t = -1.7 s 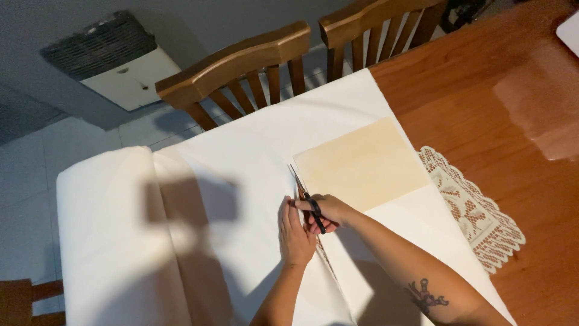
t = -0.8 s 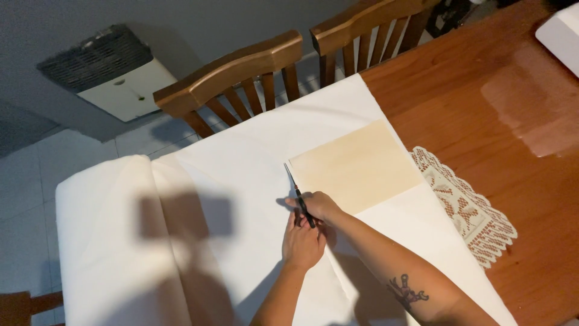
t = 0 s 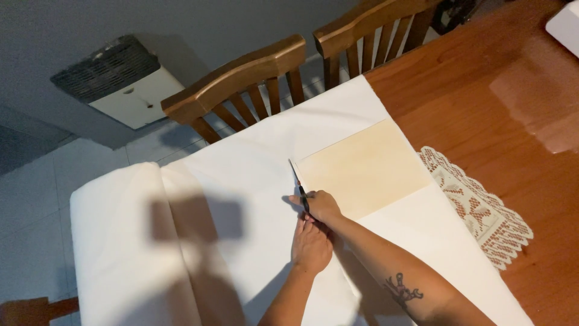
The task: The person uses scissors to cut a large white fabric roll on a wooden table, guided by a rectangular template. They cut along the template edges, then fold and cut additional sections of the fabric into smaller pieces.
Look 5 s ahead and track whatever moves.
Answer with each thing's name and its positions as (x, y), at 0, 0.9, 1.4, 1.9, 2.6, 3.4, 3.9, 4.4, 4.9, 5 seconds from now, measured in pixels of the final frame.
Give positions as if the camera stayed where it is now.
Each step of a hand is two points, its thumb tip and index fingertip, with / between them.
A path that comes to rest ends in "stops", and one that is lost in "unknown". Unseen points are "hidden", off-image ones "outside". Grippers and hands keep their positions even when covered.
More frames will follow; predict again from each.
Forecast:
black-handled scissors: (300, 188) (293, 176) (290, 169) (288, 167) (280, 153) (276, 145) (272, 139) (269, 135) (266, 129) (264, 126)
right hand: (288, 198)/(300, 208) (278, 183)/(294, 197) (276, 176)/(291, 190) (274, 174)/(291, 186) (268, 162)/(286, 175) (264, 155)/(284, 163) (262, 147)/(281, 158) (260, 142)/(279, 151) (255, 136)/(275, 147) (253, 134)/(272, 143)

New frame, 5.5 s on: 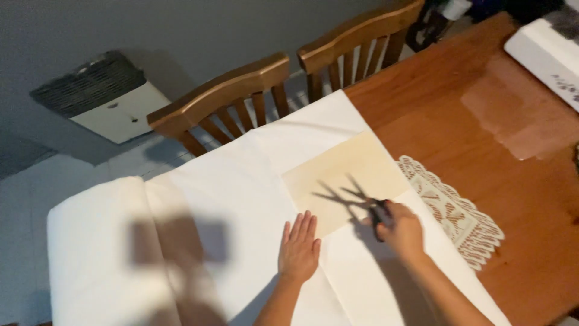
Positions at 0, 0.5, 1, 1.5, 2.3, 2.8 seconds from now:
black-handled scissors: (373, 206) (501, 202) (512, 201) (523, 206) stops
beige rectangular template: (344, 182) (344, 182) (344, 182) (344, 182) (345, 185) (359, 174)
cut white fabric panel: (366, 249) (366, 249) (366, 249) (377, 240) (375, 247) (375, 247)
large white fabric roll: (140, 252) (140, 252) (140, 252) outside (162, 306) (166, 322)
left hand: (319, 240)/(314, 217) (353, 309)/(338, 284) outside outside outside outside
right hand: (380, 228)/(383, 204) (518, 221)/(529, 219) (524, 224)/(530, 212) (461, 280)/(469, 270) (394, 196)/(401, 188) (412, 174)/(419, 172)

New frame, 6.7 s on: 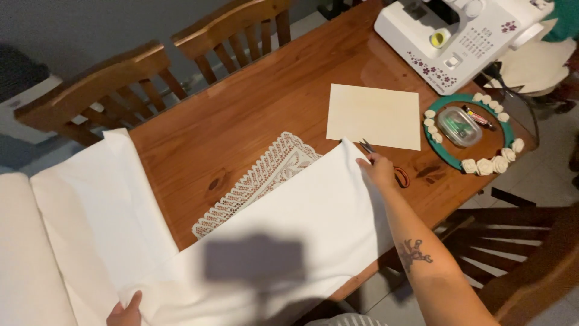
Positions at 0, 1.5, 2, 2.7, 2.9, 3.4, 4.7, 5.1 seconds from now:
cut white fabric panel: (280, 235) (301, 224) (317, 212) (291, 228) (291, 226) (310, 219) (330, 208) (316, 217)
right hand: (360, 160)/(366, 164) (413, 152)/(424, 160) (415, 164)/(427, 163) (398, 174)/(403, 164) (386, 180)/(392, 175) (398, 168)/(401, 173) (410, 166)/(413, 154) (407, 167)/(415, 155)

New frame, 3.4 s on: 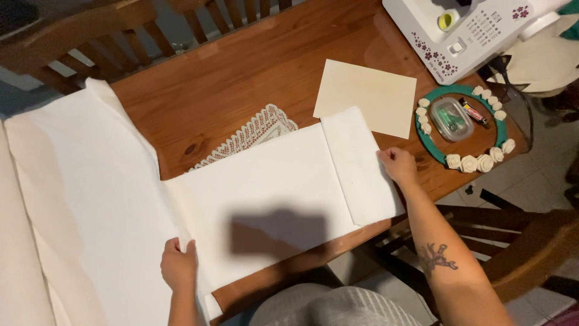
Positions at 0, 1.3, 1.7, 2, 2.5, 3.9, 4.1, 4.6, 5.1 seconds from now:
black-handled scissors: hidden hidden (380, 147) (384, 146) (392, 147) (279, 285) (269, 317) (256, 317) (254, 318)
cut white fabric panel: (285, 195) (305, 188) (290, 196) (286, 199) (284, 201) (281, 205) (283, 204) (283, 201) (281, 199)
left hand: (191, 243)/(182, 247) (225, 249)/(223, 260) (224, 262)/(227, 263) (215, 277)/(213, 275) (231, 288)/(229, 287) (225, 300)/(232, 293) (233, 292)/(233, 288) (234, 294)/(235, 285) (234, 284)/(233, 283)
right hand: (380, 153)/(382, 159) (391, 153)/(397, 140) (389, 154)/(400, 142) (402, 158)/(407, 149) (405, 164)/(420, 167) (271, 303)/(275, 314) outside outside outside

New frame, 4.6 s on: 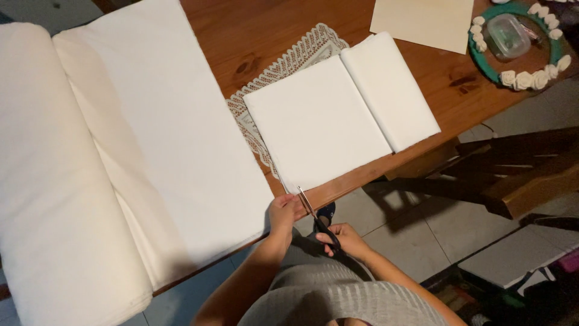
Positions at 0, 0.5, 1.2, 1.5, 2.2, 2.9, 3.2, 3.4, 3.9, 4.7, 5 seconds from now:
black-handled scissors: (318, 221) (315, 222) (309, 218) (308, 217) (306, 212) (301, 207) (299, 202) (300, 202) (299, 193) (292, 180) (290, 173)
left hand: (295, 201)/(292, 197) (295, 192)/(292, 194) (296, 194)/(294, 196) (296, 194)/(293, 196) (296, 194)/(293, 195) (295, 196)/(292, 196) (294, 197)/(292, 197) (294, 197)/(293, 197) (295, 196)/(296, 200) (288, 202)/(294, 204) (295, 196)/(296, 209)
right hand: (316, 237)/(324, 243) (310, 237)/(321, 244) (301, 233)/(316, 241) (301, 232)/(316, 240) (298, 227)/(314, 234) (302, 225)/(311, 230) (304, 217)/(307, 226) (298, 215)/(309, 225) (289, 203)/(309, 214) (281, 189)/(301, 203) (276, 183)/(296, 197)

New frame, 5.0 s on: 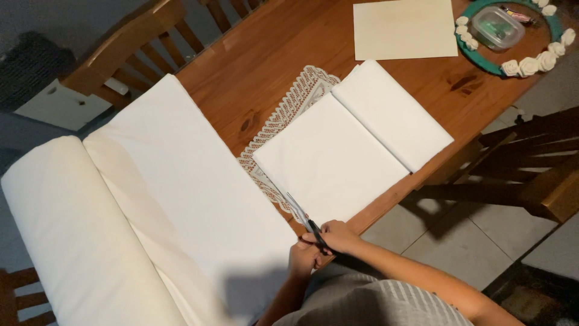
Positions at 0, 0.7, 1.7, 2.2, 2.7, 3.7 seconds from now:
black-handled scissors: (310, 223) (302, 213) (291, 202) (285, 194) (278, 187) (268, 173)
thin white fabric strip: hidden hidden (313, 234) (311, 231) (307, 226) (298, 215)
right hand: (300, 236)/(322, 246) (293, 227)/(312, 237) (281, 214)/(303, 221) (274, 206)/(296, 216) (268, 199)/(291, 207) (257, 184)/(280, 195)

